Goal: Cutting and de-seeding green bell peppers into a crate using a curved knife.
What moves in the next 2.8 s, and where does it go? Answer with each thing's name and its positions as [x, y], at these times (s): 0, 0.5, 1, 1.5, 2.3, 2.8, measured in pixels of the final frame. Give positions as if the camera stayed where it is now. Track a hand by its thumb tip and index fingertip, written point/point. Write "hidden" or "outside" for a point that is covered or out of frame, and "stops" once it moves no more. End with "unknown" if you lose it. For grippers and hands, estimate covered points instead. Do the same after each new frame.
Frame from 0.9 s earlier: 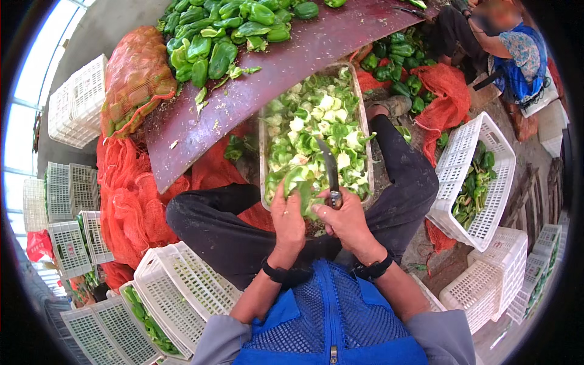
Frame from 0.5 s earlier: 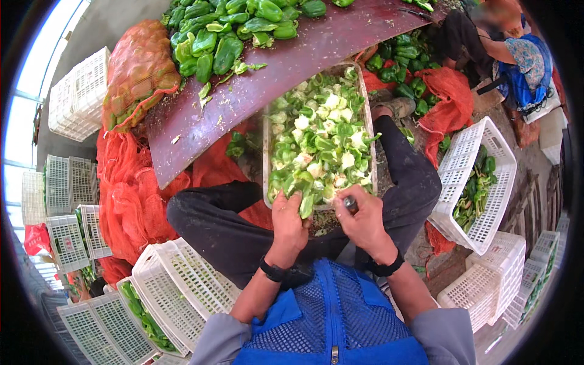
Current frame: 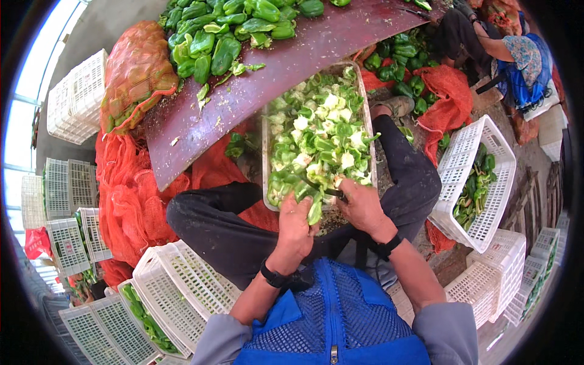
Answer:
curved knife: [324, 190] [353, 159] [342, 140] [347, 125] [345, 158] [348, 167]
cut green pepper pieces: [308, 199] [266, 207] [146, 278] hidden hidden hidden
green bell pepper chunk: hidden hidden [327, 146] [329, 157] [316, 180] [307, 192]
left hand: [306, 194]/[307, 193] [264, 207]/[264, 192] [144, 282]/[133, 269] [221, 233]/[221, 227] [321, 199]/[310, 173] [310, 196]/[308, 180]
right hand: [336, 202]/[341, 192] [345, 164]/[355, 163] [337, 150]/[343, 141] [341, 152]/[345, 152] [327, 181]/[334, 185] [337, 196]/[340, 197]

